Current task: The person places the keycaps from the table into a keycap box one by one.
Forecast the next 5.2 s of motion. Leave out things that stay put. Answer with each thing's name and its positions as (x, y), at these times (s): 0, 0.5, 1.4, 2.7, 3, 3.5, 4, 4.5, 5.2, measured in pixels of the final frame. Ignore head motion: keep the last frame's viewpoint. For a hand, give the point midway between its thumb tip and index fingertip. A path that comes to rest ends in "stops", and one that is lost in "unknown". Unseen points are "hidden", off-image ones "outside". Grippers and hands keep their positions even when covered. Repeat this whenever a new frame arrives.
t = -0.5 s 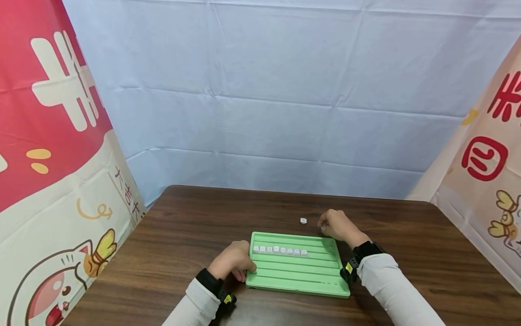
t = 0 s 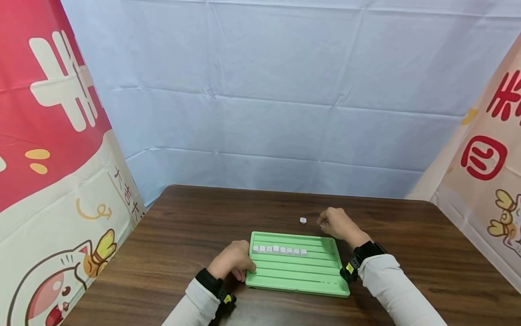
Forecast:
small white keycap: (322, 225) (323, 226) (323, 226) (318, 232) (318, 233) (316, 242) (315, 250) (312, 253) (310, 253)
right hand: (326, 226) (326, 227) (325, 228) (325, 234) (325, 235) (322, 244) (322, 251) (318, 256) (316, 255)

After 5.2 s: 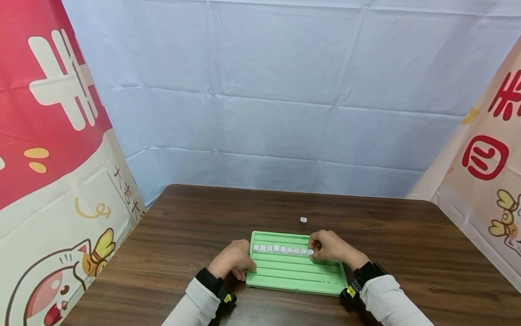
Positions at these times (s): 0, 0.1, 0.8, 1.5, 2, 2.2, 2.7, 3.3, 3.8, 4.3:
right hand: (316, 255) (315, 255) (315, 255) (315, 250) (315, 243) (315, 243) (310, 234) (303, 227) stops

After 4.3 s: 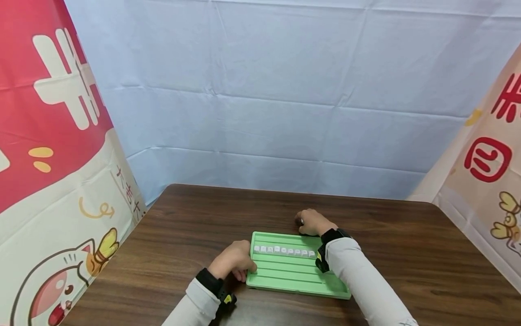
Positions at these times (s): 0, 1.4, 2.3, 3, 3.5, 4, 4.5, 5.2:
small white keycap: (302, 221) hidden hidden hidden hidden hidden hidden (324, 247)
right hand: (303, 225) (313, 230) (307, 227) (308, 225) (313, 231) (318, 239) (322, 246) (327, 250)

